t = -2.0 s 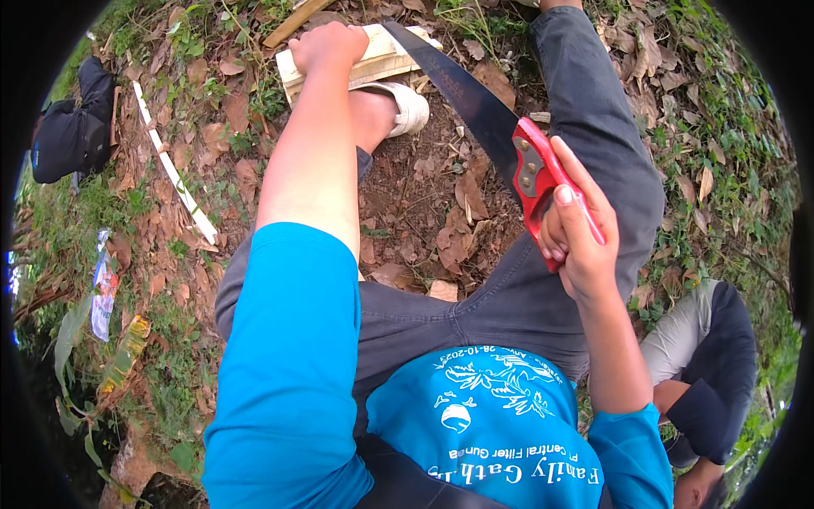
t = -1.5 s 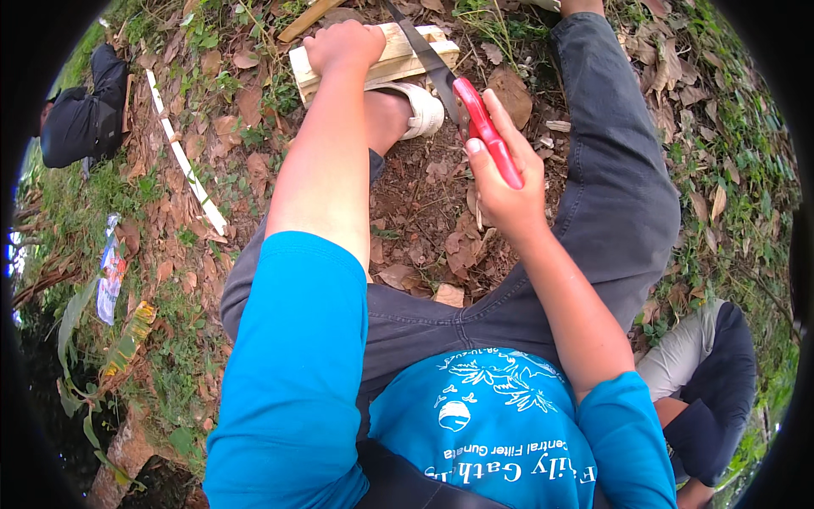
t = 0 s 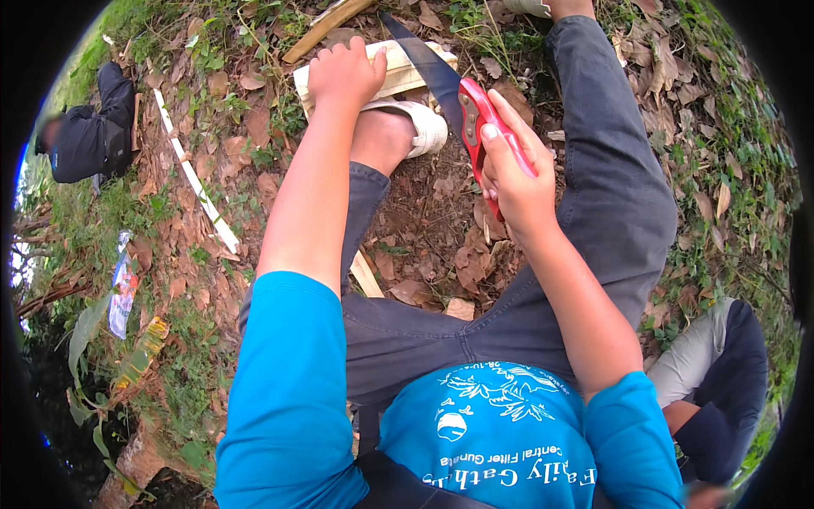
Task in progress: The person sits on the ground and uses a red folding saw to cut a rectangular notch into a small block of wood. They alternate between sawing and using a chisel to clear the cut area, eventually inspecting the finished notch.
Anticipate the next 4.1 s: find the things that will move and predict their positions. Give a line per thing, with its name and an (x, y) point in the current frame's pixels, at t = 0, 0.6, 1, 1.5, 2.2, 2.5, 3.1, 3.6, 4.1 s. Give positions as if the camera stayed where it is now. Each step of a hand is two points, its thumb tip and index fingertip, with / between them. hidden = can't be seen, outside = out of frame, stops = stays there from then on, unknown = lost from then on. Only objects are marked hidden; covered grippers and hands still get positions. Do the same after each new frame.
red-handled hand saw: (458, 102) (480, 131) (452, 109) (479, 120) (464, 95) (461, 105) (458, 113) (469, 124) (435, 121)
right hand: (483, 138)/(485, 106) (523, 177)/(520, 138) (477, 163)/(485, 120) (539, 150)/(528, 119) (495, 138)/(497, 105) (484, 154)/(492, 117) (469, 172)/(486, 124) (503, 172)/(510, 131) (445, 196)/(453, 142)

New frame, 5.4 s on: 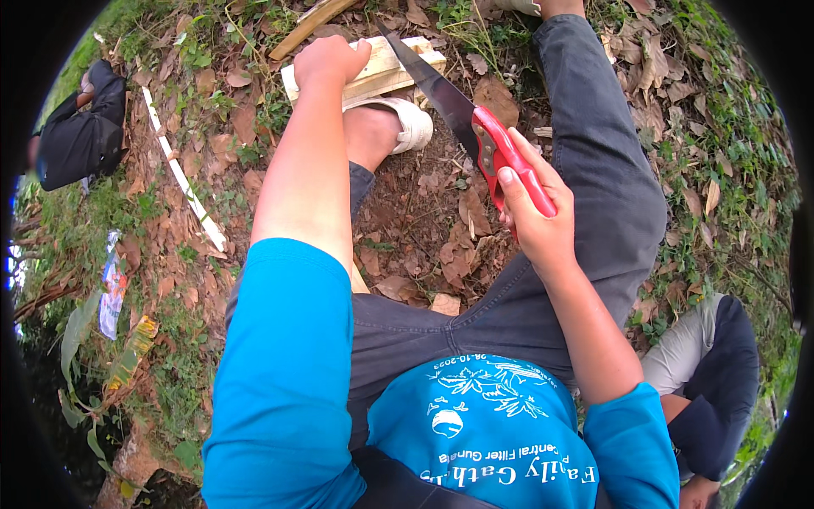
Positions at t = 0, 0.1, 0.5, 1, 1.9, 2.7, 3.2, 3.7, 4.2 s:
red-handled hand saw: (468, 122) (458, 128) (454, 109) (422, 96) (466, 98) (462, 97) (455, 114) (440, 110) (433, 124)
left hand: (364, 43)/(338, 52) (365, 42)/(338, 48) (360, 41)/(335, 49) (370, 39)/(345, 52) (411, 395)/(409, 365) outside/(608, 475) outside/(573, 484) outside (365, 53)/(339, 40)
right hand: (498, 177)/(507, 139) (482, 199)/(495, 152) (479, 171)/(489, 131) (433, 147)/(449, 105) (495, 98)/(478, 70) (464, 107)/(453, 72) (475, 134)/(466, 88) (458, 166)/(471, 117) (445, 197)/(465, 143)

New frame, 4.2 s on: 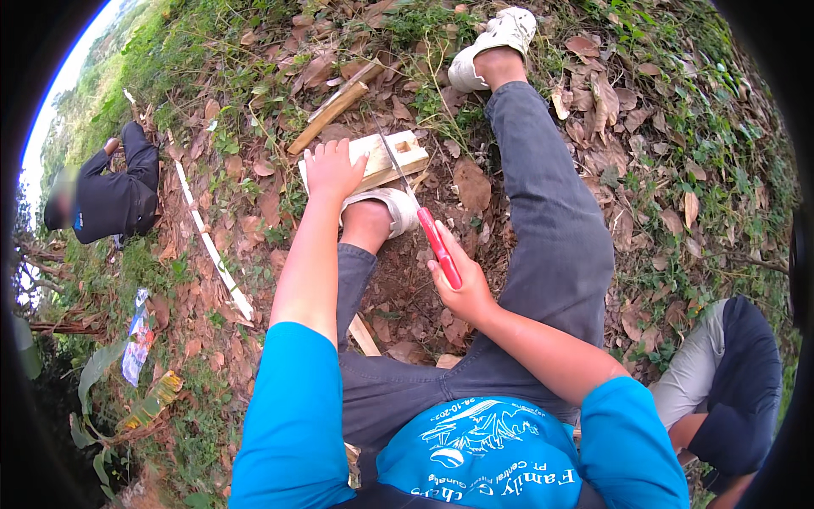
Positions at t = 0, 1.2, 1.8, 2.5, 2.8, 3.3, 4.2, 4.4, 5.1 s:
red-handled hand saw: (416, 206) (417, 190) (422, 191) (408, 205) (425, 201) (417, 200) (430, 182) (425, 181) (518, 147)
left hand: (363, 150)/(343, 139) (365, 185)/(342, 142) (368, 183)/(341, 147) (370, 177)/(344, 144) (367, 178)/(343, 146) (372, 178)/(344, 142) (372, 183)/(342, 144) stops
right hand: (432, 264)/(442, 219) (423, 250)/(431, 210) (436, 241)/(445, 206) (428, 266)/(437, 222) (445, 252)/(454, 214) (430, 249)/(438, 211) (439, 214)/(446, 179) (432, 214)/(440, 175) (550, 161)/(543, 130)

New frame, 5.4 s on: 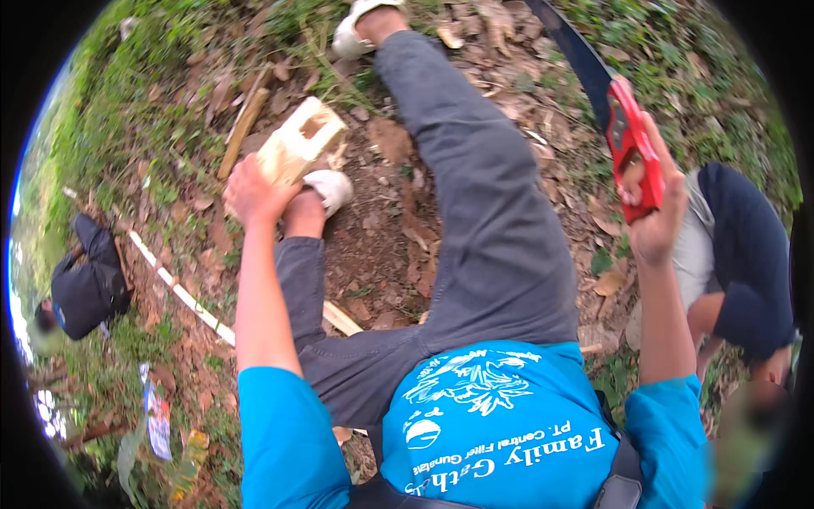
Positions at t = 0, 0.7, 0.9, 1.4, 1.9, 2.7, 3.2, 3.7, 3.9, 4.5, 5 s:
red-handled hand saw: (605, 102) (584, 64) stops
pale notched wood block: (290, 153) (395, 227) (386, 228) (393, 226) (403, 237) (402, 241) (402, 240) stops
blue-handled metal chisel: hidden hidden hidden (652, 94) (431, 166) (413, 199) (414, 197) (408, 196) (409, 196) (445, 219) (449, 224)
left hand: (297, 179)/(257, 154) (416, 267)/(359, 248) (410, 263)/(354, 248) (415, 246)/(366, 234) (422, 257)/(379, 233) stops
right hand: (674, 164)/(639, 116) (548, 217)/(563, 209) (547, 217)/(557, 214) (648, 137)/(623, 126) (432, 157)/(444, 147) (411, 200)/(429, 183) (412, 201)/(432, 181) (406, 204)/(429, 182) (409, 205)/(431, 176) (447, 214)/(451, 208) (465, 221)/(452, 215)

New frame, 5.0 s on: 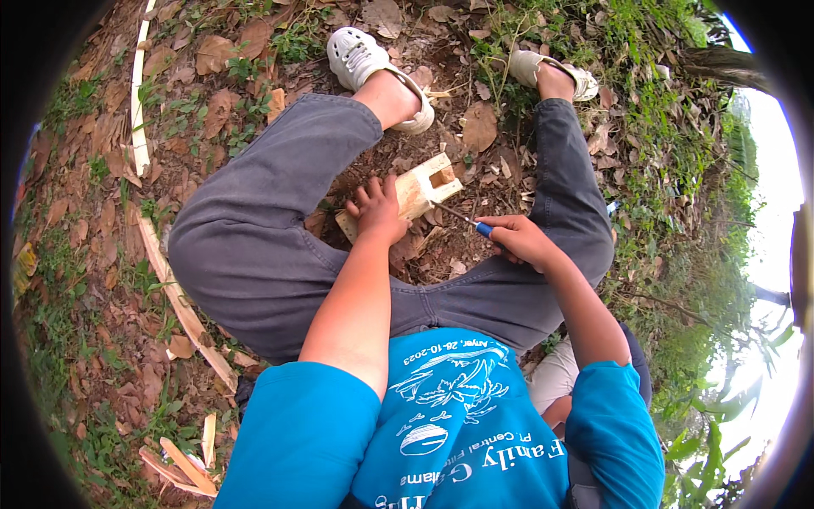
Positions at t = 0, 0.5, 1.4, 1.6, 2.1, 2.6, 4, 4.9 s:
blue-handled metal chisel: (474, 225) (476, 224) (445, 237) (464, 226) (461, 220) (450, 232) (463, 204) (464, 203)
right hand: (495, 235)/(477, 220) (491, 230)/(476, 222) (445, 251)/(447, 231) (472, 239)/(465, 221) (468, 235)/(464, 223) (450, 244)/(451, 224) (471, 213)/(462, 201) (476, 210)/(464, 202)

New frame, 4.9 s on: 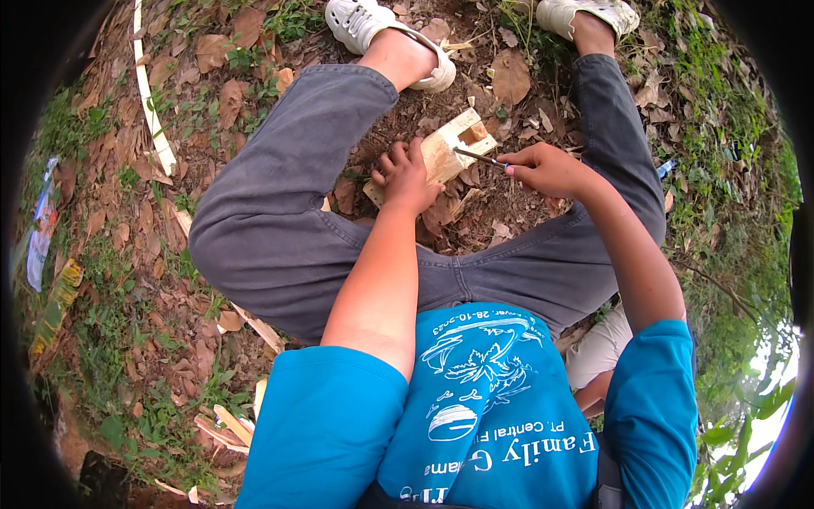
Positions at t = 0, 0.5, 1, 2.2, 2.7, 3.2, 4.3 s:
blue-handled metal chisel: (497, 163) (495, 161) (465, 183) (480, 174) (487, 157) (487, 155) (507, 166)
right hand: (510, 171)/(499, 161) (508, 171)/(499, 162) (466, 205)/(468, 186) (484, 191)/(478, 170) (500, 169)/(486, 157) (500, 162)/(487, 153) (512, 180)/(508, 161)

